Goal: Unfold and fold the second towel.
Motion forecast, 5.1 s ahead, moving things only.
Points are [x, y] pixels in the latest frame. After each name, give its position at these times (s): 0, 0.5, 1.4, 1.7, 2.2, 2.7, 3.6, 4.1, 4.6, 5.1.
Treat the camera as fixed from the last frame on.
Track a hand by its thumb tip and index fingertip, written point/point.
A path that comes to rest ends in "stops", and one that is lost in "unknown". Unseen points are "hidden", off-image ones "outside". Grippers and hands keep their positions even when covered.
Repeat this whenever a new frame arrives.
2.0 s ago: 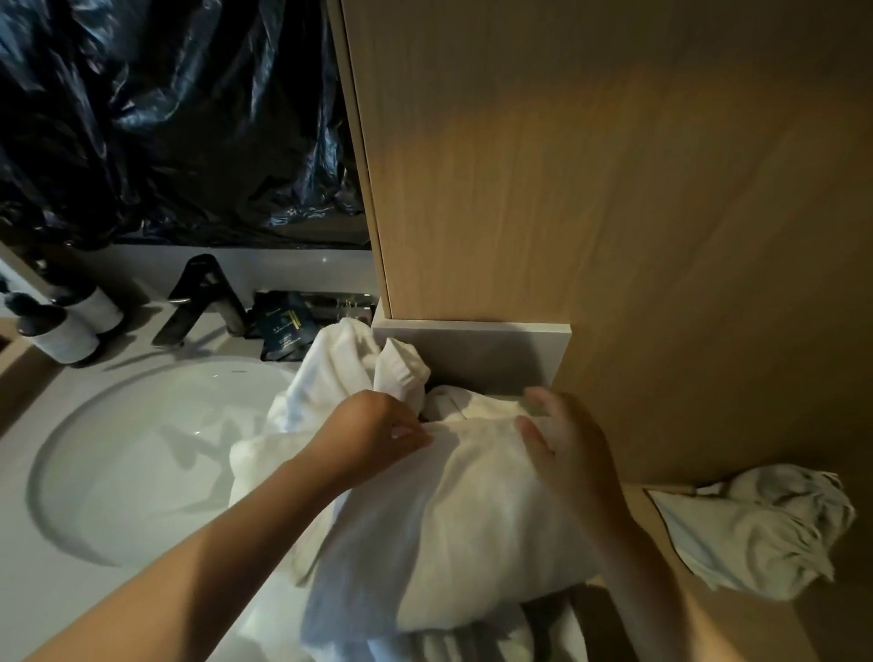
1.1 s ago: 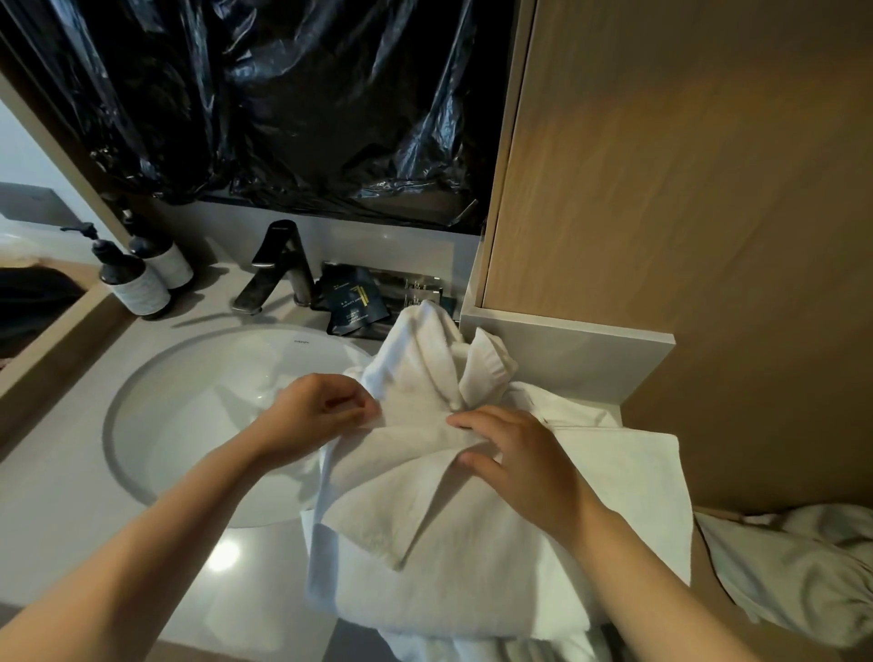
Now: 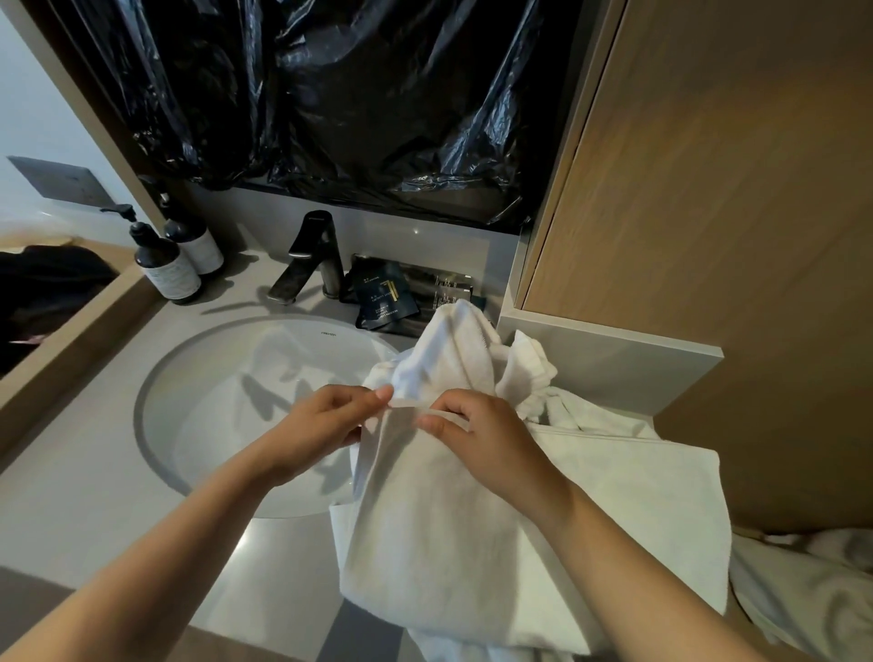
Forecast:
white hand towel: [511, 532] [516, 527] [514, 515] [512, 507] [520, 517] [519, 525] [527, 523] [568, 371] [547, 466] [533, 495]
left hand: [398, 391]/[389, 434] [393, 408]/[378, 432] [403, 399]/[392, 410] [402, 386]/[399, 393] [396, 418]/[389, 410] [370, 532]/[368, 532] [512, 410]/[507, 398] [525, 288]/[518, 280] [524, 552]/[483, 544] [545, 622]/[522, 604]
right hand: [421, 413]/[437, 433] [454, 416]/[469, 434] [583, 422]/[573, 433] [595, 413]/[607, 439] [494, 420]/[502, 420] [413, 399]/[413, 391] [598, 435]/[599, 438] [691, 322]/[689, 315] [653, 540]/[642, 524] [656, 590]/[650, 581]

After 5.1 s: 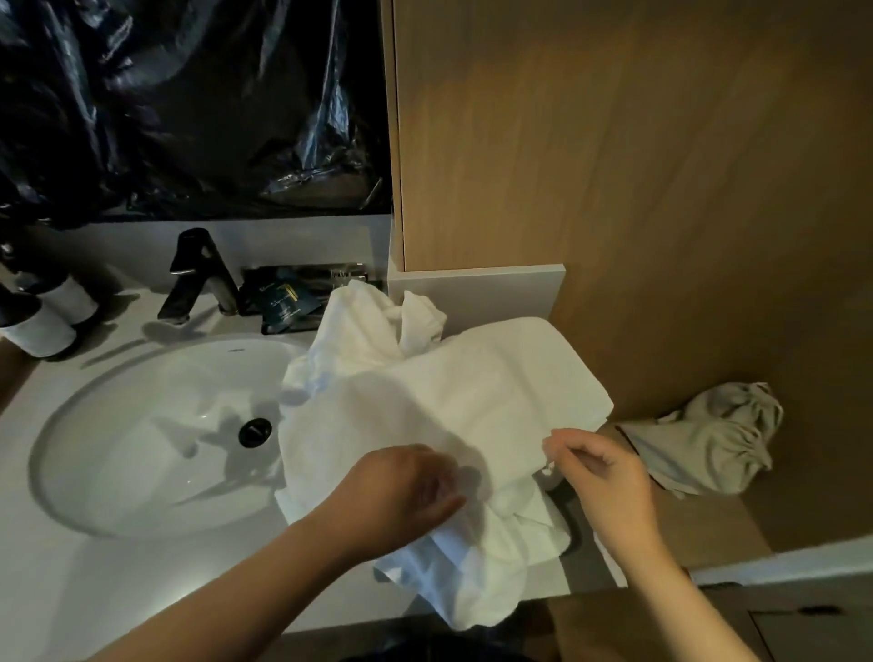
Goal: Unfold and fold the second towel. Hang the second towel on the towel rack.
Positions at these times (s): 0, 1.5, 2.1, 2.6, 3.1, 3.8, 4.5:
white hand towel: [443, 410] [462, 403] [853, 439] outside outside outside hidden
left hand: [468, 493]/[451, 491] [520, 298]/[499, 310] outside unknown
right hand: [552, 450]/[546, 445] [607, 420]/[585, 407] outside unknown

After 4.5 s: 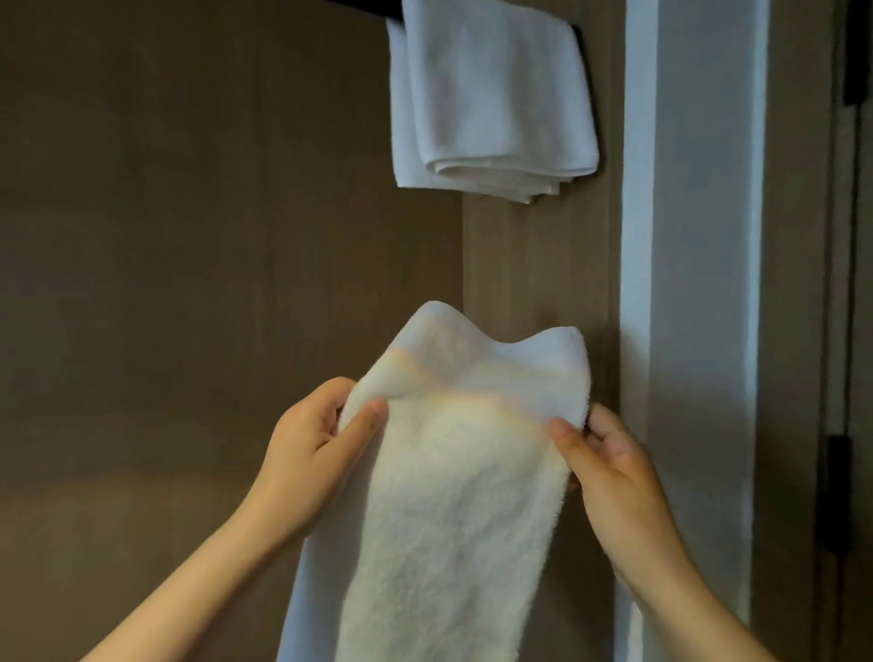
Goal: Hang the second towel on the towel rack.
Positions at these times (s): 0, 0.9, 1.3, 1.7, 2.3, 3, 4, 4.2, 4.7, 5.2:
white hand towel: [443, 498] [236, 291] [275, 229] [305, 178] [307, 159] [301, 177] [338, 177] [344, 178] [309, 105] [310, 104]
left hand: [381, 403]/[361, 429] [109, 211]/[91, 203] [164, 144]/[173, 99] [196, 89]/outside outside outside outside outside outside outside
right hand: [554, 422]/[541, 413] [337, 201]/[361, 171] [346, 132]/[334, 103] [369, 85]/outside outside [340, 20]/outside outside outside outside outside

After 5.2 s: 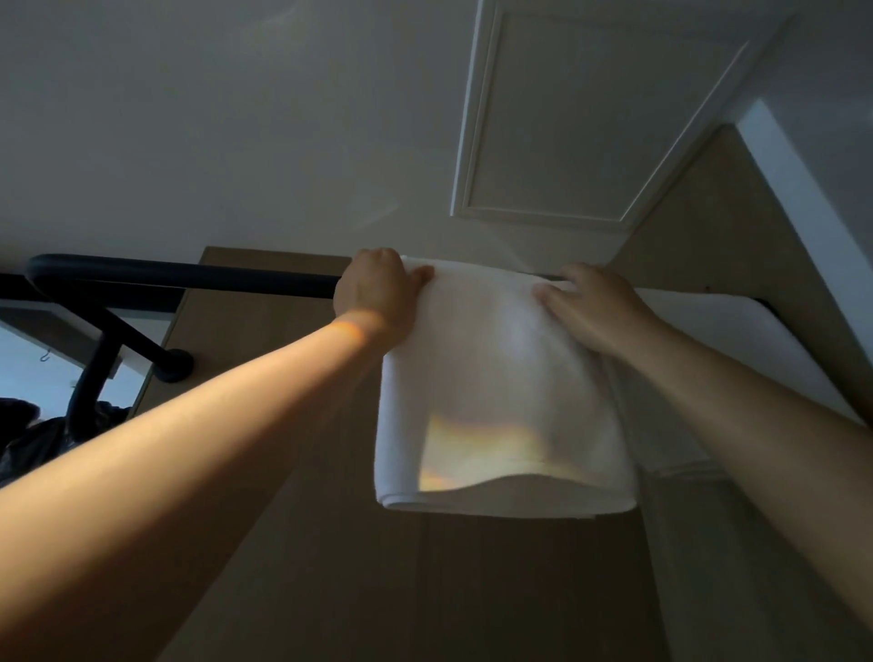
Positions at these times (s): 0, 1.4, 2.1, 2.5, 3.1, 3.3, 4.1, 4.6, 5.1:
white hand towel: [494, 389] [495, 343] [485, 361] [485, 358] [487, 362] [482, 361] [481, 361] [500, 361] [502, 361]
left hand: [427, 256]/[394, 276] [437, 276]/[413, 245] [447, 308]/[378, 254] [435, 366]/[417, 392] [425, 386]/[426, 415] [418, 395]/[413, 427] [408, 401]/[402, 440] [355, 394]/[358, 411] [439, 327]/[438, 368]
right hand: [540, 283]/[558, 297] [597, 278]/[565, 266] [560, 335]/[574, 331] [574, 380]/[567, 406] [560, 422]/[566, 446] [555, 421]/[551, 446] [566, 421]/[552, 426] [594, 425]/[579, 430] [561, 399]/[585, 429]

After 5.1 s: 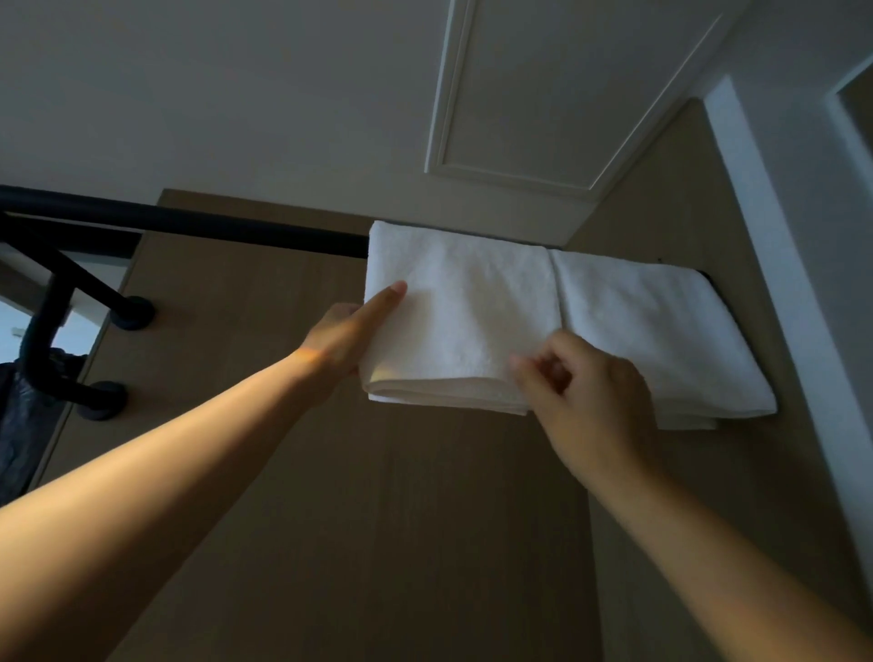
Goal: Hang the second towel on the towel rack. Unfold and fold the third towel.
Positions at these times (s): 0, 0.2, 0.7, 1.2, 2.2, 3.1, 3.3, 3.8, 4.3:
left hand: [405, 284]/[403, 324] [404, 272]/[396, 305] [408, 277]/[404, 301] [390, 445]/[375, 451] outside unknown
right hand: [513, 354]/[532, 381] [480, 272]/[492, 241] [489, 272]/[502, 239] [471, 490]/[462, 405] outside unknown

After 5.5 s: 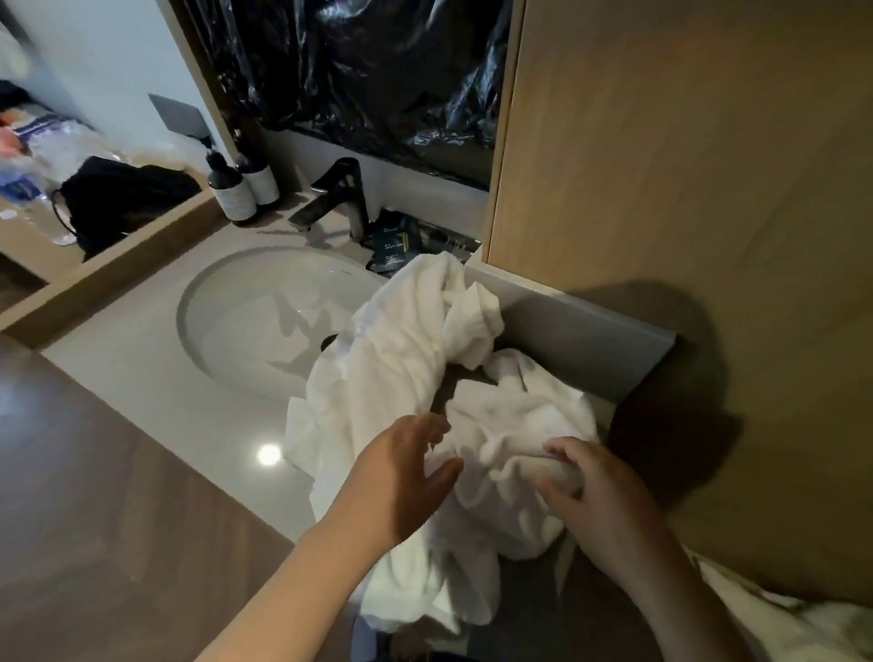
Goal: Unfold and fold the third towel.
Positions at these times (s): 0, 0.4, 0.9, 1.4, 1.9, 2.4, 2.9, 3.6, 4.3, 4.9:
white hand towel: [516, 444] [509, 445] [509, 451] [500, 462] [510, 397] [525, 377] [525, 432] [510, 426] [484, 424] [502, 431]
left hand: [462, 451]/[455, 417] [430, 462]/[429, 433] [434, 487]/[425, 451] [502, 510]/[483, 435] [476, 355]/[466, 370] [475, 224]/[464, 257] [434, 432]/[422, 384] [375, 430]/[369, 446] [338, 379]/[347, 391] [442, 409]/[444, 342]
right hand: [531, 471]/[536, 434] [461, 508]/[477, 479] [497, 475]/[500, 494] [536, 434]/[530, 454] [570, 334]/[552, 347] [605, 199]/[603, 255] [533, 426]/[541, 415] [511, 430]/[511, 417] [477, 404]/[477, 406] [494, 361]/[486, 363]

